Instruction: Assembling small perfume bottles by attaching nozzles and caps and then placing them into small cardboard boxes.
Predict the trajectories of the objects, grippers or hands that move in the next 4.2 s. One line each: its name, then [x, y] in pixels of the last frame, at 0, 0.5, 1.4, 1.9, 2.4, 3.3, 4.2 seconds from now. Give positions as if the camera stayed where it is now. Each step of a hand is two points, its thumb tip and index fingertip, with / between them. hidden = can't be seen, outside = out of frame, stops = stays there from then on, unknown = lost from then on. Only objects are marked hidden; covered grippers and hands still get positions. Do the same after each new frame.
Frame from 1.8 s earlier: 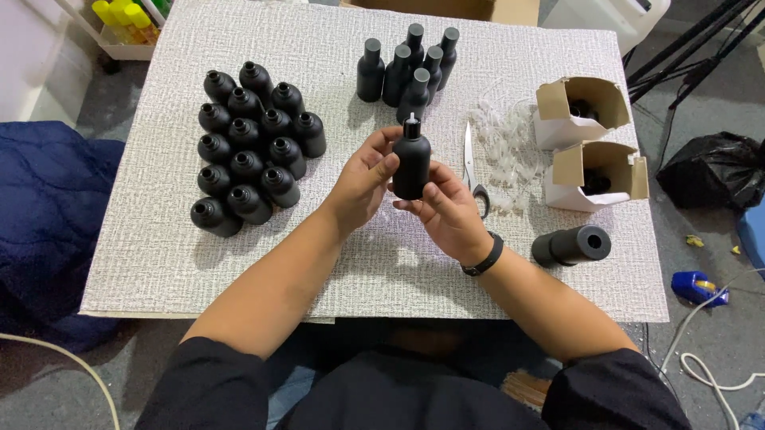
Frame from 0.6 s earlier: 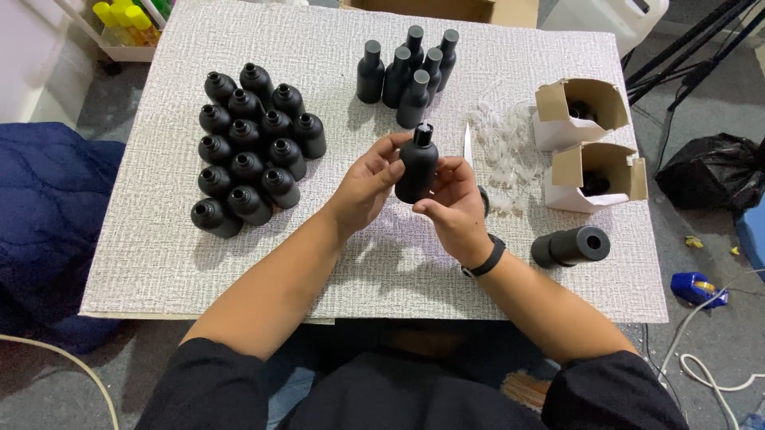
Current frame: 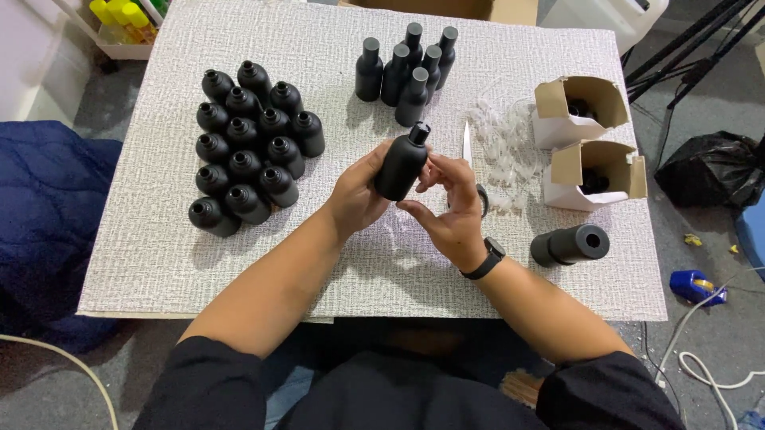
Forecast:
matte black perfume bottle: [402, 165] [408, 168] [403, 149] [410, 171] [409, 166] [395, 166] [397, 167]
left hand: [386, 145]/[427, 150] [389, 139]/[428, 178] [426, 176]/[408, 138] [418, 195]/[419, 158] [413, 165]/[411, 142] [390, 142]/[415, 146] [392, 143]/[416, 148]
right hand: [403, 202]/[437, 154] [408, 200]/[441, 144] [443, 177]/[450, 150] [628, 165]/[619, 166] [589, 172]/[571, 167] [591, 174]/[567, 164] [619, 151]/[604, 151]

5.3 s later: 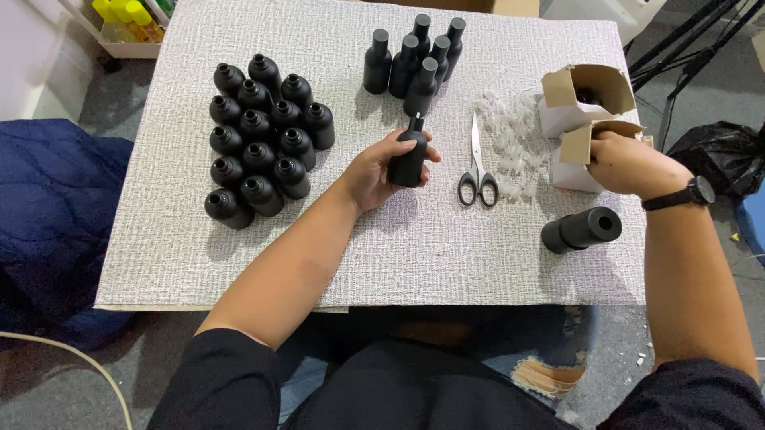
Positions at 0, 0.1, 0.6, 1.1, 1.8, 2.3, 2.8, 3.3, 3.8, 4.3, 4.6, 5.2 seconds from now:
left hand: [414, 144]/[427, 139] [414, 144]/[428, 138] [415, 143]/[428, 138] [413, 143]/[435, 134] [398, 123]/[431, 130] [395, 119]/[423, 134] [401, 127]/[420, 125] [400, 126]/[419, 122] stops
right hand: [597, 162]/[588, 162] [597, 160]/[577, 161] [600, 157]/[584, 156] [597, 163]/[586, 168] [613, 161]/[586, 149] [610, 160]/[598, 157] [604, 153]/[594, 143] [601, 150]/[591, 157] [595, 156]/[586, 164] [604, 155]/[594, 156] [599, 155]/[588, 155] [603, 152]/[596, 154]

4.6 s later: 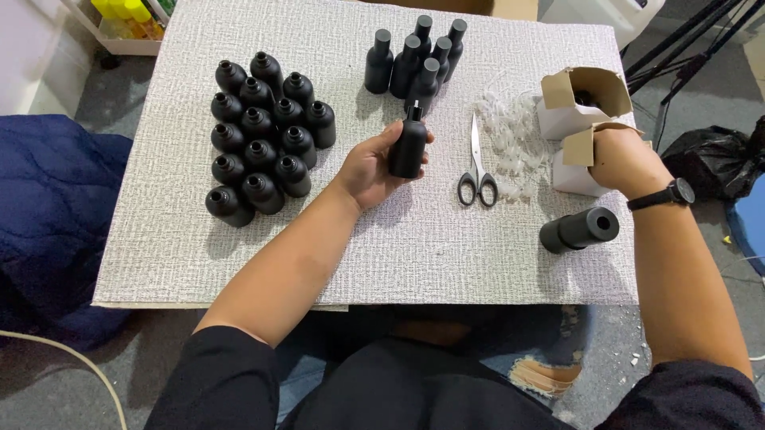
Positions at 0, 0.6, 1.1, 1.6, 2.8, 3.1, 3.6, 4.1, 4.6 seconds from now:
open white cardboard box: [581, 160] [589, 160] [594, 158] [612, 128] [414, 213] [406, 215] stops
left hand: [400, 126]/[422, 127] [399, 122]/[424, 127] [430, 164]/[423, 133] [410, 156]/[421, 121] [415, 266]/[389, 171] [411, 254]/[399, 189] stops
right hand: [596, 158]/[585, 157] [601, 155]/[593, 157] [586, 191]/[595, 170] [590, 164]/[602, 155] [423, 218]/[423, 222] [422, 231]/[407, 231] [419, 237]/[404, 232] [415, 229]/[405, 237] [413, 229]/[407, 231]

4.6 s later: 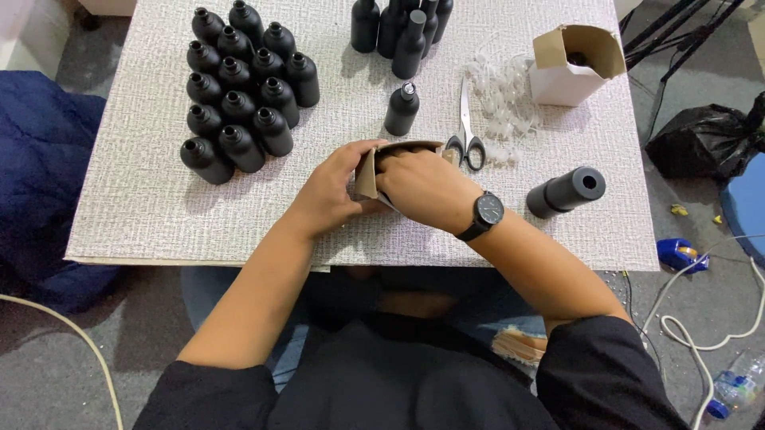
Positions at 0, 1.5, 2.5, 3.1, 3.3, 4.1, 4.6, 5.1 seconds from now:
open white cardboard box: [385, 174] [398, 169] [395, 170] [399, 169] [402, 169] [402, 169] [403, 170] [572, 85]
small black spray nozzle: hidden hidden hidden hidden [408, 156] [382, 149] [373, 139] [377, 139]
left hand: [396, 210]/[384, 142] [400, 146]/[391, 124] [387, 158]/[402, 139] [382, 151]/[400, 137] [398, 167]/[402, 149] [390, 157]/[380, 150] [383, 148]/[367, 139] [379, 148]/[374, 133]
right hand: [397, 186]/[391, 189] [400, 171]/[390, 139] [410, 167]/[418, 187] [416, 173]/[413, 161] [418, 165]/[417, 151] [415, 163]/[421, 161] [414, 204]/[409, 156] [569, 132]/[596, 76]

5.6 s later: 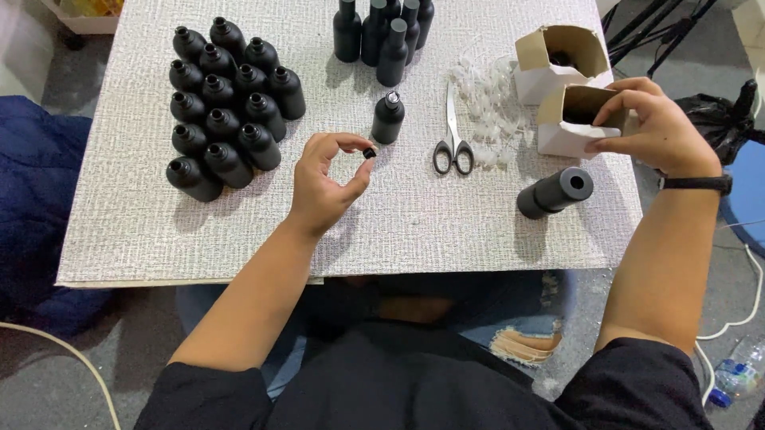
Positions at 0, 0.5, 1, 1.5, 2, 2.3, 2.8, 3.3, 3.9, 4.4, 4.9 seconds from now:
matte black perfume bottle: [387, 119] [387, 119] [387, 119] [387, 119] [379, 119] [362, 119] [371, 127] [365, 115] [363, 117] stops
small black spray nozzle: [369, 153] [373, 150] [395, 116] [415, 101] [414, 98] [421, 98] [417, 100] [416, 103] [412, 107] stops
left hand: [372, 163]/[370, 148] [376, 158]/[371, 145] [401, 121]/[386, 122] [406, 141]/[370, 85] [387, 130]/[375, 99] [357, 102]/[372, 92] [378, 124]/[376, 107] [379, 121]/[367, 96] [377, 119]/[361, 98] stops
right hand: [592, 152]/[599, 125] [612, 107]/[648, 85] [400, 103]/[396, 104] [417, 102]/[417, 92] [417, 104]/[419, 89] [427, 102]/[427, 84] [423, 109]/[421, 89] [425, 108]/[416, 93] [420, 113]/[418, 95] [417, 116]/[416, 99] [420, 115]/[414, 100]

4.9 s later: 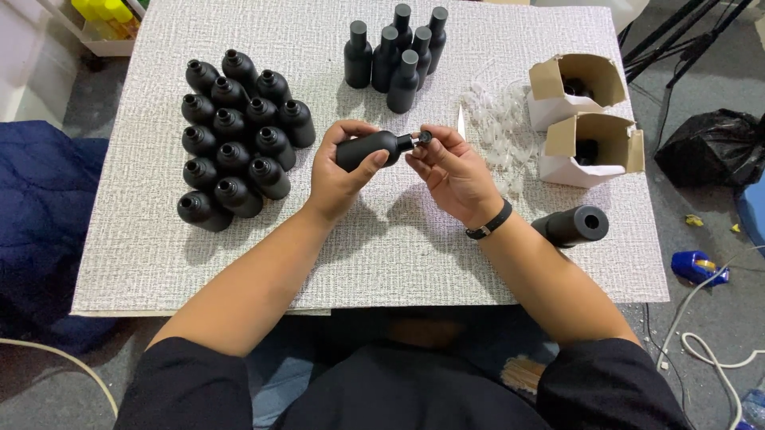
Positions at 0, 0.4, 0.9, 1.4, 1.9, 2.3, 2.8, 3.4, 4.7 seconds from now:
left hand: [383, 150]/[368, 132] [385, 152]/[369, 132] [389, 157]/[369, 133] [389, 157]/[367, 136] [385, 151]/[368, 136] [379, 144]/[368, 132] [380, 158]/[368, 126] [396, 172]/[374, 131] [398, 171]/[375, 132]
right hand: [433, 143]/[426, 128] [428, 146]/[423, 131] [426, 146]/[423, 132] [425, 146]/[424, 133] [418, 151]/[424, 142] [422, 148]/[425, 135] [445, 136]/[446, 124] [439, 139]/[436, 129] [438, 139]/[433, 129]

